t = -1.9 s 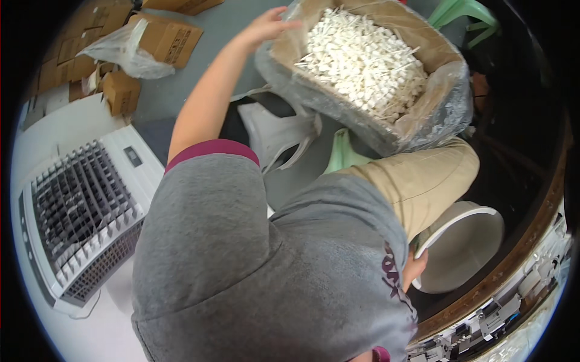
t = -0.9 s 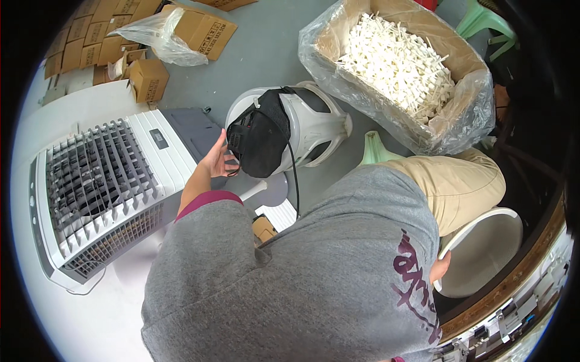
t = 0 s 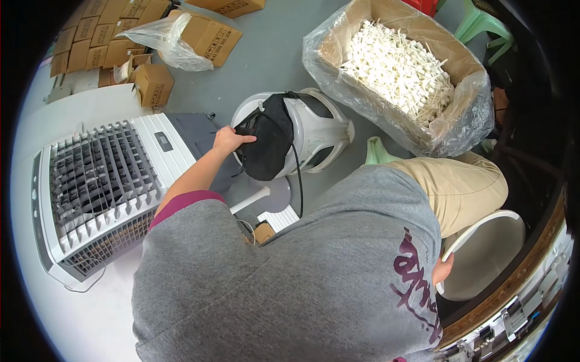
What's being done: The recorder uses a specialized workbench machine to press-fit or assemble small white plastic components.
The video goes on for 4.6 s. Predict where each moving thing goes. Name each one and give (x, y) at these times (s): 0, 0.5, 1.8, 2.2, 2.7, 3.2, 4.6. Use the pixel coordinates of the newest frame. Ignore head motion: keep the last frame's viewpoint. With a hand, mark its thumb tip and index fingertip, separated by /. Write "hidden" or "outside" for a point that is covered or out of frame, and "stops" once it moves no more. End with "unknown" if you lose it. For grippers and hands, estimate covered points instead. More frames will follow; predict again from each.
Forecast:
left hand: (252, 140)/(233, 135) (250, 142)/(237, 140) (243, 134)/(235, 137) (243, 146)/(230, 126) (243, 148)/(232, 123) (238, 150)/(228, 126) (235, 116)/(227, 133)

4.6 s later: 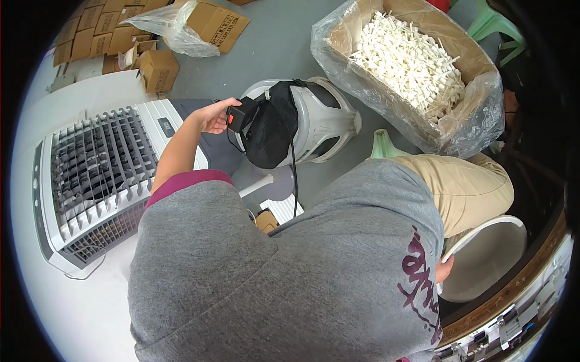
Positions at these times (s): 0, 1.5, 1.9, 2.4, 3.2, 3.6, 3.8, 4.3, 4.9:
small black electronic device: (242, 115) hidden hidden hidden hidden hidden hidden (260, 131) (260, 131)
white plastic basket: (482, 259) (479, 245) (477, 243) (474, 242) (496, 259) (518, 242) stops
left hand: (239, 104)/(231, 121) (438, 158)/(469, 143) (433, 148)/(455, 142) (381, 165)/(389, 162) (405, 143)/(414, 122) (386, 137)/(387, 114) (389, 150)/(385, 131) (387, 154)/(374, 122) (326, 147)/(314, 139)
right hand: (442, 250)/(450, 253) (433, 261)/(445, 258) (431, 260)/(441, 260) (422, 260)/(436, 255) (450, 262)/(467, 252) (468, 234)/(475, 224) (481, 231)/(485, 222) (487, 221)/(488, 214) (462, 177)/(460, 169)

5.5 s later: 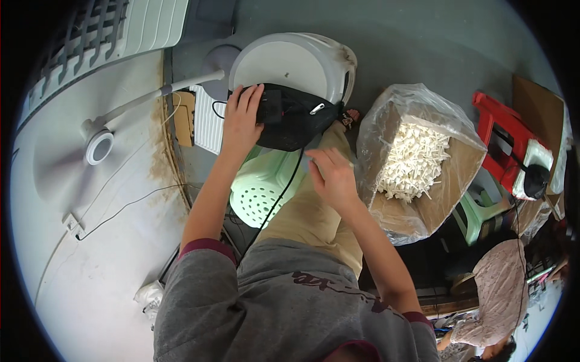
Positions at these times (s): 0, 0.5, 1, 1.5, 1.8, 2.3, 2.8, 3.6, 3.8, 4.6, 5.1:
small black electronic device: (267, 106) (261, 85) (266, 85) (258, 99) (256, 99) (254, 107) (252, 108) (251, 110) (250, 110) (255, 100) (259, 105)
black zippered waist pouch: (292, 119) (273, 110) (274, 112) (284, 113) (283, 113) (287, 108) (287, 116) (286, 99) (288, 99) (284, 106) (284, 112)
left hand: (259, 124)/(263, 88) (252, 103)/(254, 71) (255, 101)/(257, 70) (252, 117)/(253, 82) (253, 119)/(249, 82) (250, 129)/(238, 89) (248, 141)/(214, 106) (254, 129)/(242, 91) (250, 131)/(240, 89) (251, 120)/(252, 82) (255, 124)/(251, 88)
right hand: (315, 164)/(310, 153) (280, 136)/(275, 118) (285, 146)/(277, 134) (287, 148)/(278, 133) (283, 146)/(277, 131) (292, 140)/(288, 124) (296, 143)/(294, 125) (305, 121)/(298, 107) (304, 119)/(298, 105) (290, 139)/(290, 131) (298, 144)/(291, 130)

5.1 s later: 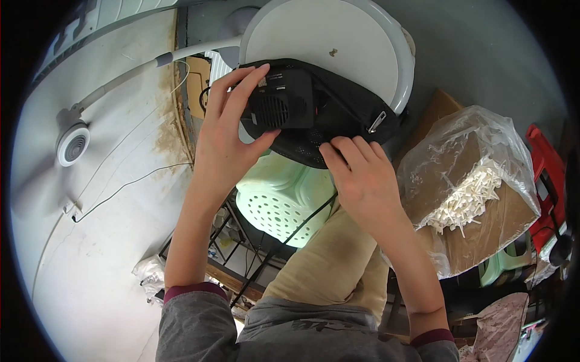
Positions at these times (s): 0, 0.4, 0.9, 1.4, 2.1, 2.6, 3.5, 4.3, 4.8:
small black electronic device: (282, 100) (280, 95) (280, 95) (273, 89) (301, 105) (306, 103) (289, 93) stops
black zippered waist pouch: (323, 116) (318, 112) (305, 121) (298, 123) (300, 109) (300, 107) (296, 110) (329, 113) (329, 113)
left hand: (273, 130)/(269, 70) (303, 176)/(315, 146) (313, 160)/(312, 139) (289, 163)/(277, 139) (293, 161)/(285, 135) (300, 158)/(292, 137) (284, 152)/(271, 129) (333, 172)/(369, 159) (313, 219)/(328, 212)
right hand: (336, 171)/(330, 148) (336, 160)/(329, 139) (322, 133)/(313, 97) (304, 104)/(287, 56) (349, 127)/(308, 66) (352, 129)/(311, 69) (320, 128)/(302, 58) (409, 206)/(425, 185) (405, 234)/(408, 223)

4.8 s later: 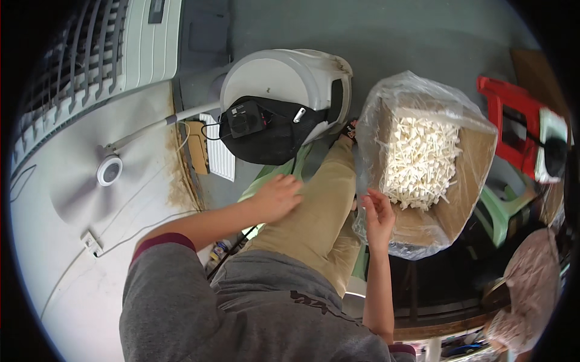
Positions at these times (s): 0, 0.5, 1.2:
left hand: (289, 207)/(299, 199) (316, 236)/(356, 231) (356, 238)/(394, 248)
right hand: (367, 199)/(368, 191) (364, 257)/(364, 254) (332, 257)/(331, 255)

